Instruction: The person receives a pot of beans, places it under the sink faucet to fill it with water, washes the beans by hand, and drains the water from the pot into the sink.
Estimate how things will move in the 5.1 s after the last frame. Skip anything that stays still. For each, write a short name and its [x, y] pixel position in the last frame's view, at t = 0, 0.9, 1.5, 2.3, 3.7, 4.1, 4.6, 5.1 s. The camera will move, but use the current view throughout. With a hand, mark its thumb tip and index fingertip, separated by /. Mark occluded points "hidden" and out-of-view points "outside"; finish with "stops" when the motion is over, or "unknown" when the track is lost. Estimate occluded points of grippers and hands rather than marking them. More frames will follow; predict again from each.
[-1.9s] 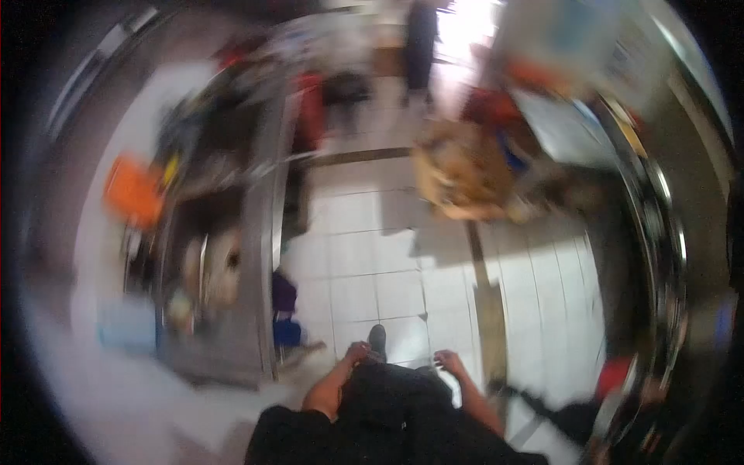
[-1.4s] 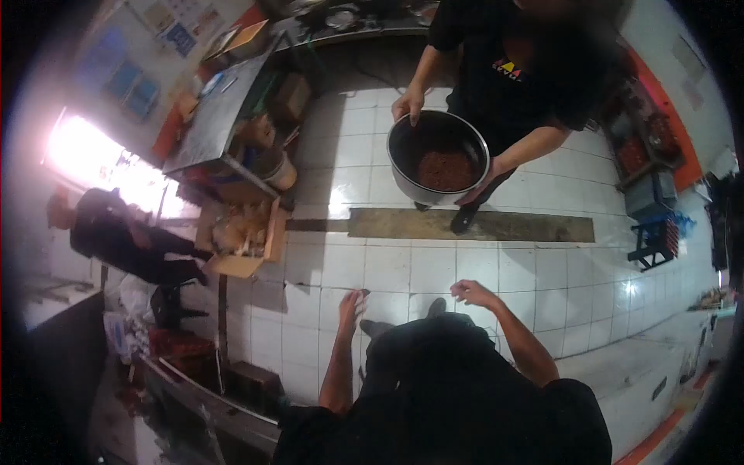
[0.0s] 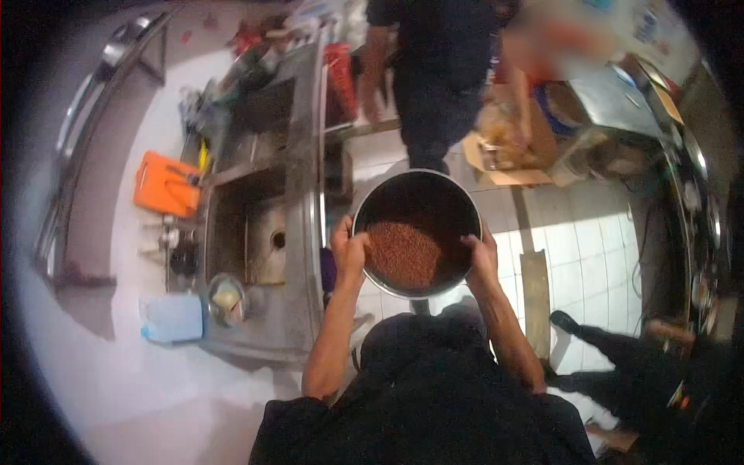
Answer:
round metal pot of beans: [416, 234] [301, 168] [302, 169] [306, 174] [277, 176] [264, 172] stops
gooseneck swivel faucet: [183, 176] [183, 176] [183, 176] [191, 187] [183, 158] [187, 164] stops
left hand: [371, 241]/[366, 234] [283, 184]/[276, 191] [282, 185]/[279, 195] [298, 179]/[299, 192] [285, 166]/[281, 178] [271, 170]/[268, 183] [260, 165]/[257, 183] [252, 180]/[252, 191]
right hand: [471, 236]/[472, 214] [315, 141]/[305, 126] [248, 128]/[243, 128] [206, 177]/[201, 183] [198, 138]/[199, 156] [238, 139]/[236, 146] [234, 142]/[232, 149] [274, 181]/[265, 185]

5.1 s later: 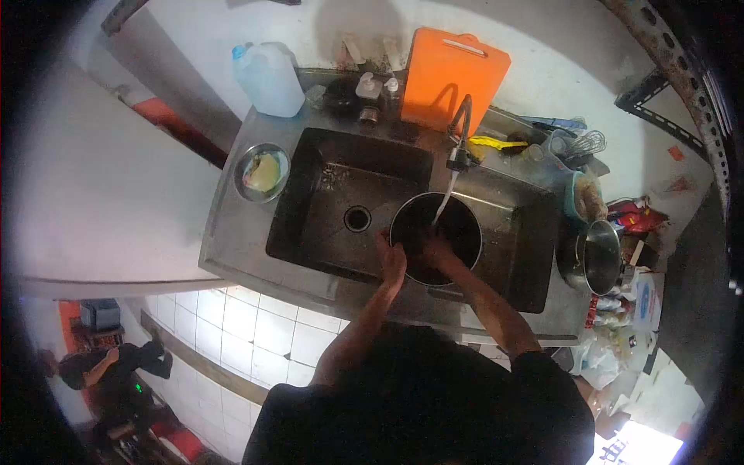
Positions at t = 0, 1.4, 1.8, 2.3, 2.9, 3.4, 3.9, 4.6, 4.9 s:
left hand: [398, 239]/[390, 231] [416, 214]/[411, 206] [407, 227]/[399, 217] [404, 222]/[400, 214] [416, 218]/[416, 210] [417, 231]/[418, 219] [404, 224]/[405, 211] [413, 222]/[411, 213] [411, 218]/[412, 211]
right hand: [413, 249]/[416, 232] [420, 228]/[421, 222] [414, 237]/[416, 230] [421, 248]/[421, 233] [399, 218]/[401, 203] [406, 213]/[408, 201] [410, 213]/[414, 204] [423, 249]/[424, 238] [434, 239]/[432, 230]

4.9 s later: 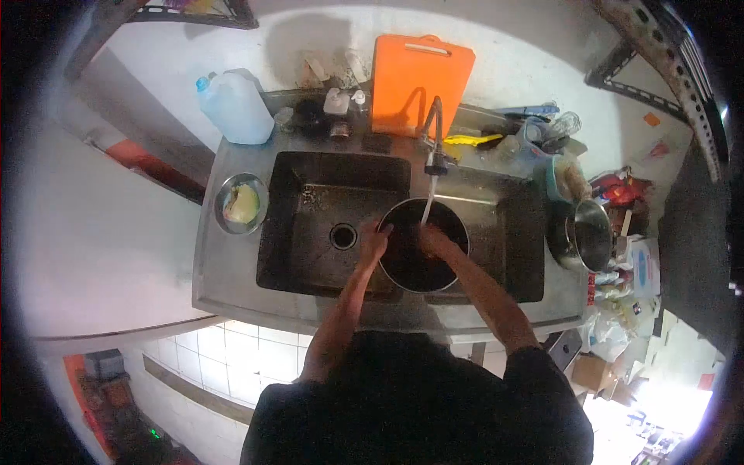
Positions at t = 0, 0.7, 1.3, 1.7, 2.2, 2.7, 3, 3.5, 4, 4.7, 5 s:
left hand: [389, 224]/[390, 218] [406, 206]/[405, 212] [389, 226]/[389, 208] [397, 222]/[394, 211] [389, 225]/[388, 211] [393, 221]/[391, 222] [395, 222]/[393, 220] [391, 217]/[394, 219] [392, 244]/[382, 226] [388, 239]/[386, 231] [390, 238]/[390, 232]
right hand: [416, 242]/[413, 232] [406, 253]/[407, 240] [417, 252]/[412, 236] [419, 242]/[416, 235] [409, 263]/[407, 253] [413, 260]/[406, 247] [414, 245]/[414, 240] [412, 263]/[405, 245] [409, 234]/[413, 222] [410, 243]/[420, 227] [405, 253]/[403, 239]

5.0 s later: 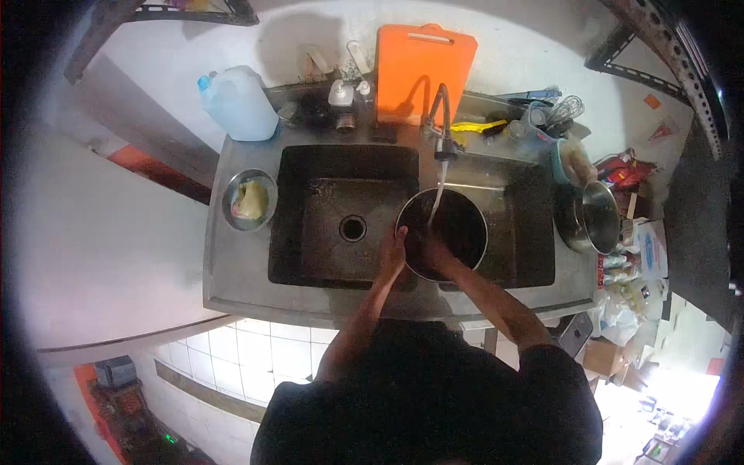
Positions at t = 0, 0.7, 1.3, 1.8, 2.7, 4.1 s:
right hand: [417, 241]/[415, 228] [422, 233]/[420, 226] [433, 258]/[426, 240] [421, 233]/[417, 222] [427, 224]/[425, 207] [433, 241]/[424, 231]

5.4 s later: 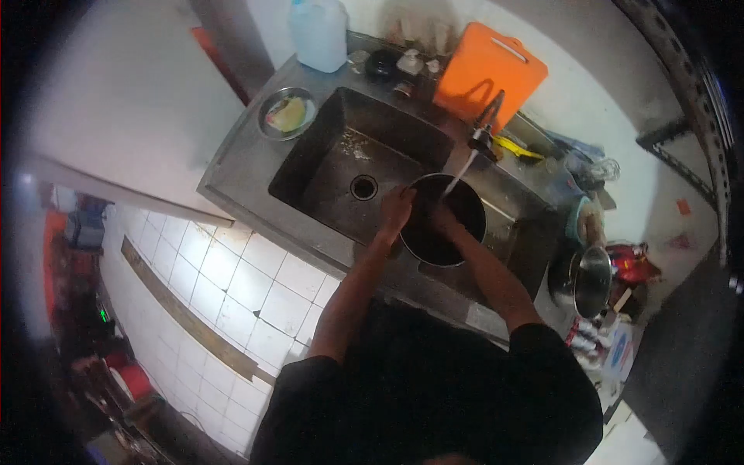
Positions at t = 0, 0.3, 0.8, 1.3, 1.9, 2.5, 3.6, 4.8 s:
left hand: [413, 192]/[411, 193] [413, 192]/[408, 194] [407, 192]/[405, 194] [407, 199]/[405, 197] [436, 220]/[439, 207] [428, 192]/[434, 178] [419, 188]/[426, 169] [418, 193]/[427, 186]
right hand: [424, 212]/[425, 200] [437, 220]/[439, 200] [421, 235]/[424, 217] [417, 210]/[421, 204] [437, 223]/[449, 205] [460, 181]/[455, 182] [489, 185]/[490, 190] [506, 131]/[511, 126]

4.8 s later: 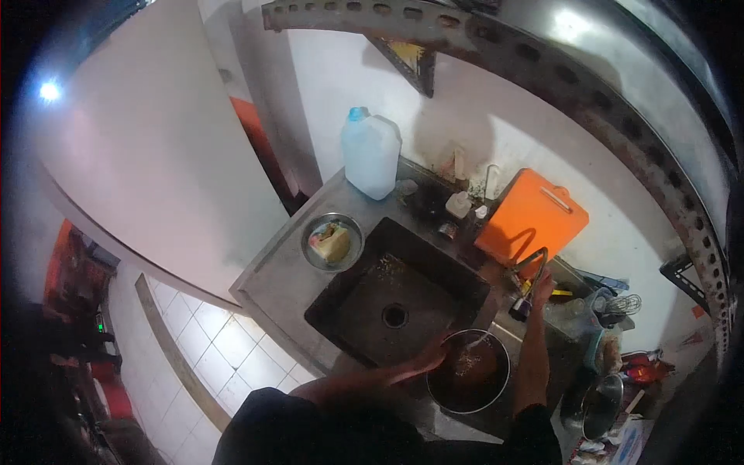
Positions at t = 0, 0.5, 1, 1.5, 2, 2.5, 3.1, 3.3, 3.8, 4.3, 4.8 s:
round metal pot of beans: [467, 371] [473, 376] [482, 387] [480, 383] [477, 379] [475, 378] stops
left hand: [450, 343]/[459, 336] [454, 350]/[460, 335] [475, 382]/[481, 347] [469, 374]/[471, 342] [466, 367]/[468, 340] stops
right hand: [540, 273]/[545, 266] [494, 391]/[499, 383] [503, 407]/[522, 394] [505, 402]/[524, 384] [505, 393]/[521, 378] [503, 391]/[519, 376] [507, 390]/[518, 376] [505, 387]/[520, 370] [503, 385]/[519, 367] stops

